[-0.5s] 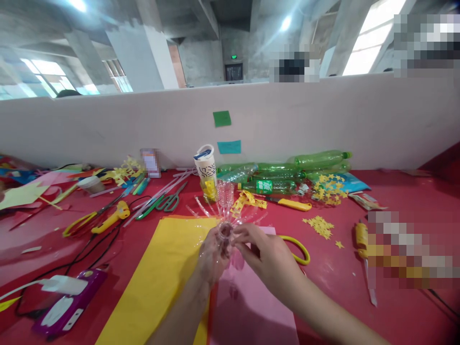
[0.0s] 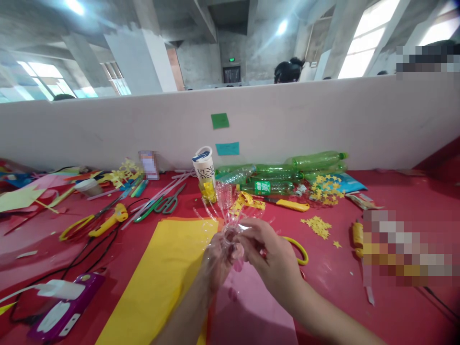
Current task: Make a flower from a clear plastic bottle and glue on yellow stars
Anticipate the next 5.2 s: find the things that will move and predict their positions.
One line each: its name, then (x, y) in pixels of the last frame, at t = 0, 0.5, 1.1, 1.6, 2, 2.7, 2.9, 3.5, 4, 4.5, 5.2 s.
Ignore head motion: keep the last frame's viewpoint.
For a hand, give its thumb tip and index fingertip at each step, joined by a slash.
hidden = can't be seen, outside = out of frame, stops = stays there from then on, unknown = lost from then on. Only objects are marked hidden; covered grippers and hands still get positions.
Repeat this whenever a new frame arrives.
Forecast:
left hand: (234, 235)/(233, 236) (231, 233)/(232, 234) (230, 232)/(228, 239) (225, 229)/(232, 232) stops
right hand: (244, 240)/(240, 227) (249, 239)/(241, 245) (247, 243)/(239, 229) (281, 234)/(273, 233) (276, 232)/(267, 233) (273, 228)/(265, 231) (276, 222)/(268, 224) (258, 243)/(250, 247) (253, 249)/(248, 255) (237, 251)/(236, 256) (244, 250)/(238, 240)

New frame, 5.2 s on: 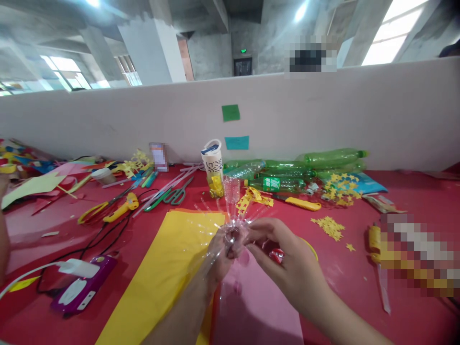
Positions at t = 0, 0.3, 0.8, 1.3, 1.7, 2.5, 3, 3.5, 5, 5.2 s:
clear plastic bottle top cut into petal strips: (233, 237) (234, 237) (234, 238) (233, 237) (233, 236) (232, 236) (239, 241) (236, 246) (239, 237) (238, 238)
left hand: (234, 223)/(237, 234) (236, 225)/(238, 235) (236, 223)/(236, 236) (236, 223)/(237, 235) (236, 223)/(237, 235) (235, 222)/(235, 234) (244, 233)/(241, 240) (246, 237)/(241, 239) (243, 228)/(238, 238) (242, 227)/(236, 240)
right hand: (253, 246)/(247, 235) (253, 245)/(247, 239) (254, 244)/(246, 238) (255, 245)/(246, 246) (256, 246)/(249, 252) (267, 252)/(257, 249) (260, 244)/(251, 237) (263, 237)/(263, 240) (260, 242)/(255, 237) (259, 243)/(252, 239)

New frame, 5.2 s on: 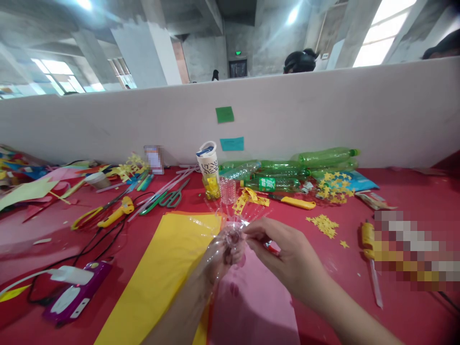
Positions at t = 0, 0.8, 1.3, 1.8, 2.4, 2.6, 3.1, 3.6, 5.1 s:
clear plastic bottle top cut into petal strips: (233, 239) (234, 238) (233, 236) (231, 236) (229, 231) (227, 231) (225, 229) (223, 229) (228, 231)
left hand: (237, 228)/(231, 241) (236, 228)/(231, 240) (237, 228)/(233, 240) (235, 229)/(233, 234) (229, 223)/(230, 230) (229, 223)/(229, 231) (227, 222)/(227, 228) (226, 221)/(226, 230) unknown
right hand: (252, 243)/(245, 239) (253, 246)/(244, 244) (255, 244)/(244, 235) (250, 247)/(241, 247) (241, 249)/(235, 255) (241, 245)/(238, 256) (241, 246)/(234, 247) (249, 253)/(242, 255) (251, 246)/(244, 250)

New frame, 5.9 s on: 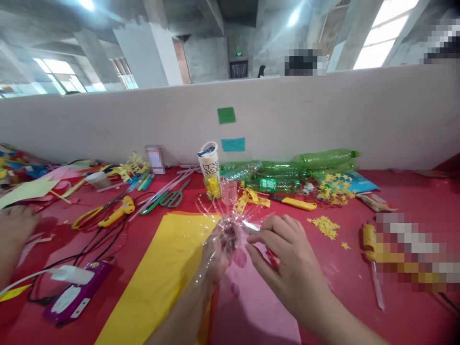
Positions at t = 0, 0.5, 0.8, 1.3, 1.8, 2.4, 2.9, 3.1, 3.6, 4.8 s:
right hand: (252, 243)/(250, 248) (254, 241)/(254, 244) (253, 240)/(246, 236) (251, 244)/(244, 242) (278, 240)/(267, 239) (244, 249)/(240, 256) unknown

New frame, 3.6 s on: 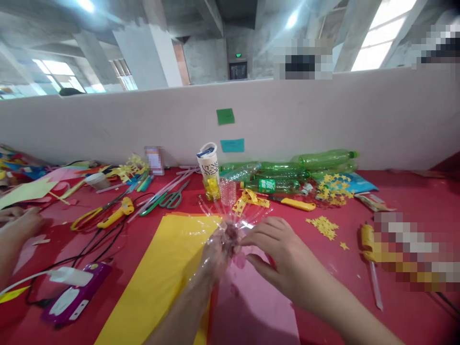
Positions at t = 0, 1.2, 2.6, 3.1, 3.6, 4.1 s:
right hand: (250, 252)/(242, 253) (271, 246)/(265, 256) (279, 238)/(268, 240) (273, 242)/(262, 242) (274, 237)/(263, 238) (289, 229)/(281, 229)

